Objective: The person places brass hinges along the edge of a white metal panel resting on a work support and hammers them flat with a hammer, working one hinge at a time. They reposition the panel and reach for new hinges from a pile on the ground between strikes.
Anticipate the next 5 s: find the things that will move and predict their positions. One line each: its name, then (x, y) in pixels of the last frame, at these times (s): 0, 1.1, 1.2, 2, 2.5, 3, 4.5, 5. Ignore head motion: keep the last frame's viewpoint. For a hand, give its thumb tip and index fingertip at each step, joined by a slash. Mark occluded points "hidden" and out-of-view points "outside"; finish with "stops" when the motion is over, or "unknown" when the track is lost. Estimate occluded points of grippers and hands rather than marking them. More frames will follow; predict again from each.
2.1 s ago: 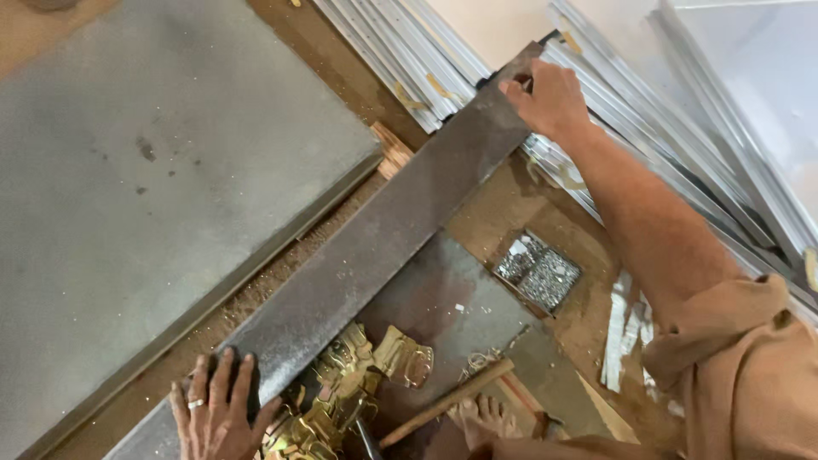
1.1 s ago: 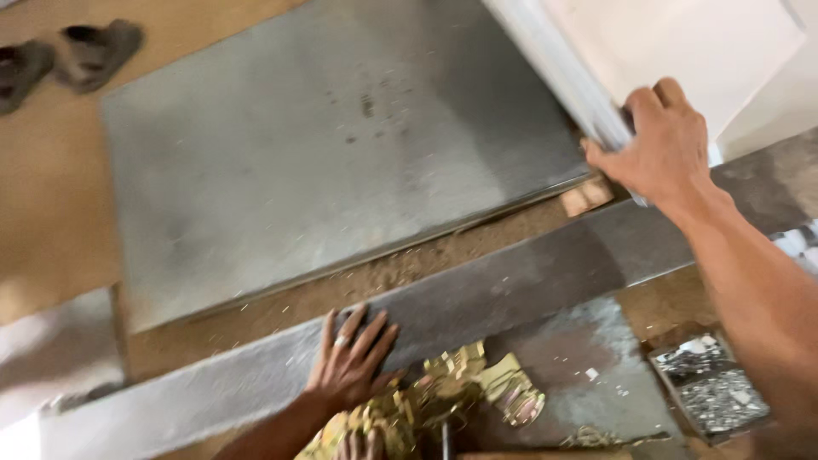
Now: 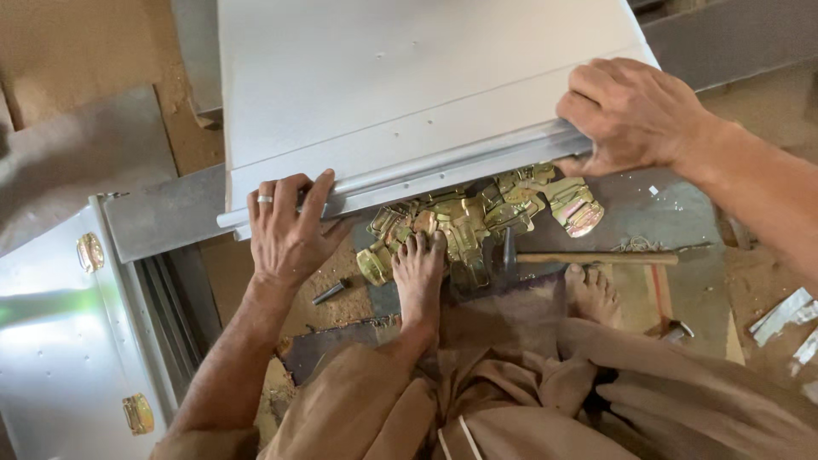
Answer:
white metal panel: (428, 83) (385, 126) (376, 130) (376, 112) stops
brass hinge: (573, 206) (573, 206) (569, 210) (561, 255) (488, 283) (492, 264) (507, 120) (507, 121)
left hand: (346, 227)/(326, 177) (376, 207)/(369, 171) (383, 212)/(376, 179) (563, 282)/(587, 218) (514, 244)/(514, 252) (519, 284)/(499, 240) (497, 144)/(505, 109) (501, 142)/(504, 109)
right hand: (563, 165)/(579, 113) (505, 171)/(514, 143) (546, 189)/(583, 153) (593, 225)/(584, 230) (775, 201)/(775, 193) outside (629, 274)/(650, 276) (634, 267)/(643, 269)

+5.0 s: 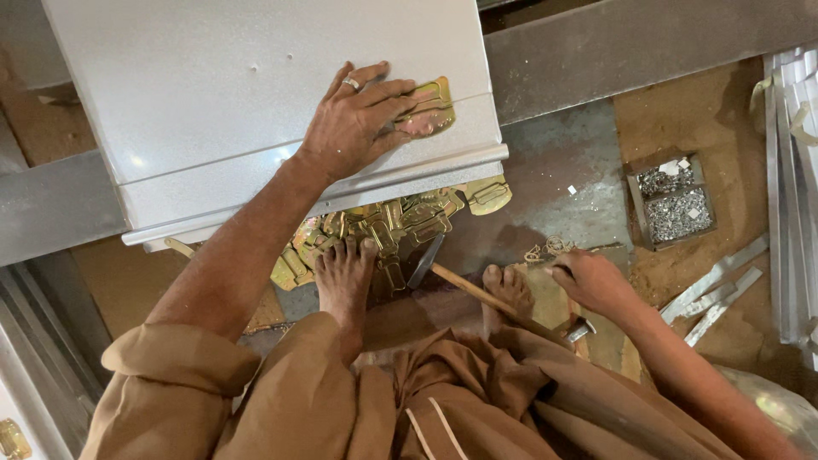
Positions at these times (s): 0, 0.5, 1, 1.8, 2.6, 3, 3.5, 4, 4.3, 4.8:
white metal panel: (281, 92) (289, 95) (273, 90) (216, 89) (218, 104) (276, 110) (264, 114) stops
brass hinge: (426, 109) (423, 106) (416, 68) (411, 42) (420, 90) (422, 104) (434, 100) stops
wooden-handled hammer: (476, 291) (476, 291) (476, 291) (476, 291) (476, 291) (473, 287) (500, 283) (491, 140) (496, 135) (519, 129)
left hand: (412, 139)/(414, 102) (433, 210)/(421, 127) (382, 152)/(423, 111) (355, 128)/(396, 58) (363, 135)/(399, 64) (402, 168)/(422, 152) (433, 132)/(429, 121) (435, 124)/(438, 111) (438, 118)/(439, 113) (432, 125)/(438, 116)
right hand: (545, 268)/(554, 268) (555, 248)/(541, 243) (520, 233)/(509, 232) (418, 119)/(417, 85) (430, 134)/(433, 99) (507, 298)/(510, 286) (526, 296)/(539, 293) (532, 192)/(550, 184) (538, 191)/(555, 184) (538, 187)/(558, 184)

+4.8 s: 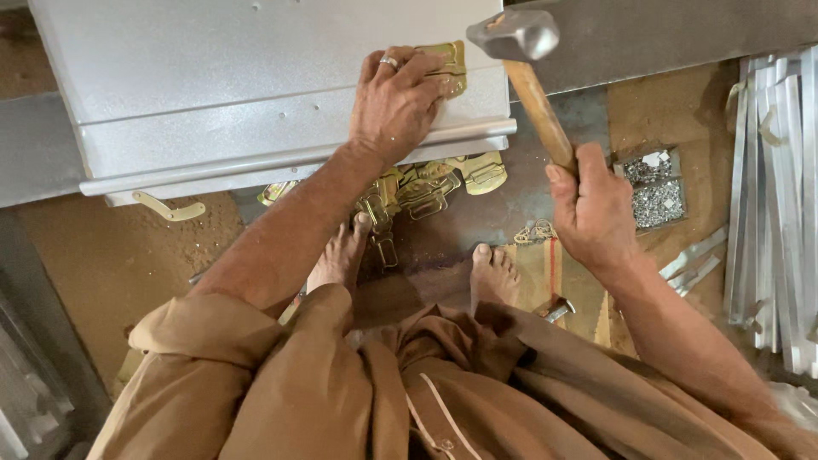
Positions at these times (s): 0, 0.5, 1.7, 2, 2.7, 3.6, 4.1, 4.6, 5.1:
white metal panel: (281, 66) (281, 66) (281, 66) (281, 66) (281, 66) (281, 66) (291, 23) (332, 4) (354, 52)
brass hinge: (442, 69) (443, 66) (439, 63) (440, 59) (485, 50) stops
wooden-handled hammer: (537, 105) (541, 98) (542, 117) outside outside (479, 258) (528, 276) stops
left hand: (438, 98)/(445, 89) (440, 98)/(446, 86) (428, 96)/(440, 82) (428, 92)/(443, 80) (410, 90)/(402, 52) (405, 97)/(405, 68) (354, 148)/(381, 107) (370, 107)/(421, 32) (394, 103)/(434, 65)
right hand: (544, 167)/(562, 165) (568, 168)/(570, 184) (531, 157)/(559, 153) (606, 163)/(609, 176) outside (523, 266)/(525, 275) (508, 215)/(501, 210) (466, 96)/(468, 76) (524, 114)/(524, 107)

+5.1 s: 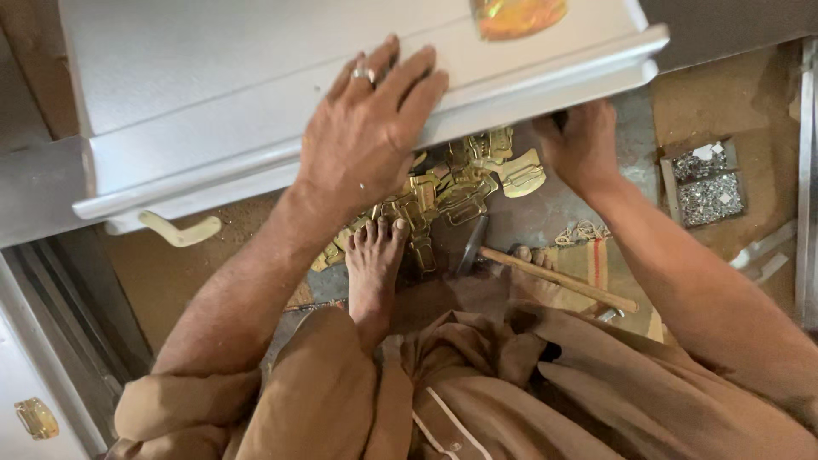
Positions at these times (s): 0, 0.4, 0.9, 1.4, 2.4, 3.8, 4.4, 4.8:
white metal panel: (339, 77) (349, 80) (334, 48) stops
brass hinge: (519, 13) (519, 13) (519, 13) (519, 13) (519, 13) (519, 13) (519, 13) (494, 55)
wooden-handled hammer: (534, 270) (516, 261) (533, 176) (548, 102) (520, 104) (624, 14) (535, 218) (512, 286)
left hand: (402, 112)/(436, 74) (403, 142)/(428, 118) (468, 159)/(436, 57) (481, 147)/(456, 71) (474, 144)/(452, 65) (470, 137)/(444, 56) (481, 118)/(447, 46) (472, 67)/(467, 47)
right hand: (530, 114)/(531, 107) (548, 284)/(550, 267) (563, 217)/(575, 220) (567, 151)/(587, 149) (551, 150)/(571, 145) (624, 123)/(623, 142) (540, 249)/(556, 262) (555, 253)/(543, 243)

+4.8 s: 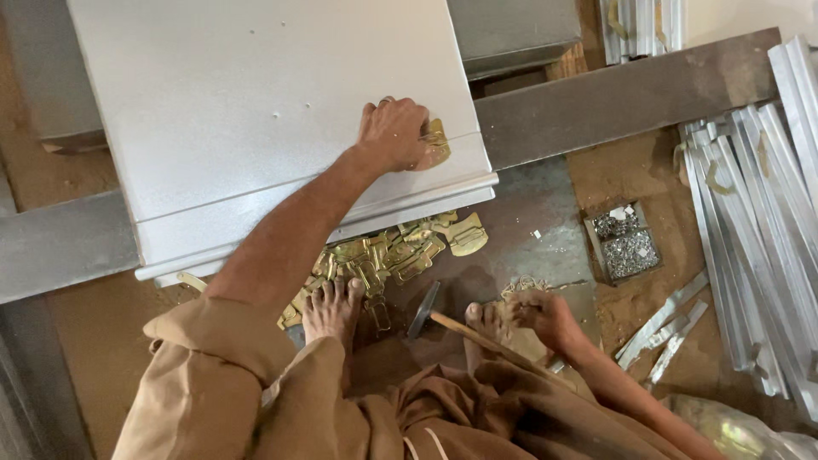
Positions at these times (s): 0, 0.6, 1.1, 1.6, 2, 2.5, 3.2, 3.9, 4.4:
white metal panel: (284, 112) (294, 138) (251, 138) (279, 163) (270, 170) stops
brass hinge: (431, 143) (427, 137) (425, 104) (409, 187) (408, 186) (415, 186) stops
wooden-handled hammer: (476, 337) (476, 337) (476, 337) (461, 329) (457, 321) (494, 197) (489, 174) (607, 139) (731, 237)
left hand: (424, 147)/(420, 132) (395, 217)/(437, 166) (365, 191)/(437, 114) (389, 239)/(425, 221) (381, 237)/(425, 218) (428, 241)/(407, 178) (425, 243)/(404, 174) (424, 241)/(404, 180) (425, 234)/(403, 169)
right hand: (511, 304)/(500, 295) (487, 278)/(485, 280) (408, 155)/(409, 129) (506, 348)/(481, 331) (491, 336)/(506, 323) (523, 246)/(542, 252) (517, 226)/(543, 232) (572, 222)/(568, 221) (684, 227)/(643, 225)

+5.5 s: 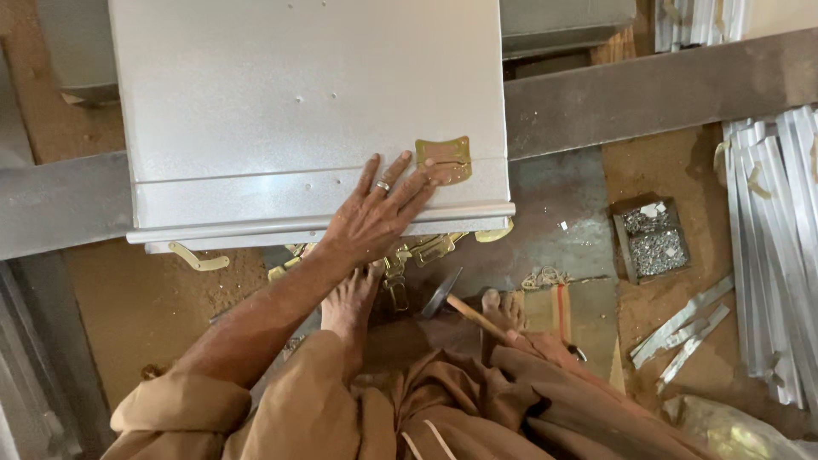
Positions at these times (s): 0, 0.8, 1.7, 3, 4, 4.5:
white metal panel: (313, 105) (315, 106) (350, 151) (331, 148) stops
brass hinge: (444, 160) (523, 80) (471, 165) stops
wooden-handled hammer: (476, 317) (512, 325) (478, 320) (509, 181) (698, 203) (770, 266)
left hand: (403, 229)/(434, 181) (446, 150)/(510, 95) (445, 217)/(465, 194) (447, 223)/(464, 203) (445, 221)/(463, 200) (444, 221)/(461, 196)
right hand: (519, 325)/(517, 318) (487, 186)/(483, 187) (509, 324)/(508, 314) (537, 229)/(554, 226) (623, 233)/(607, 236) (774, 274)/(713, 242)

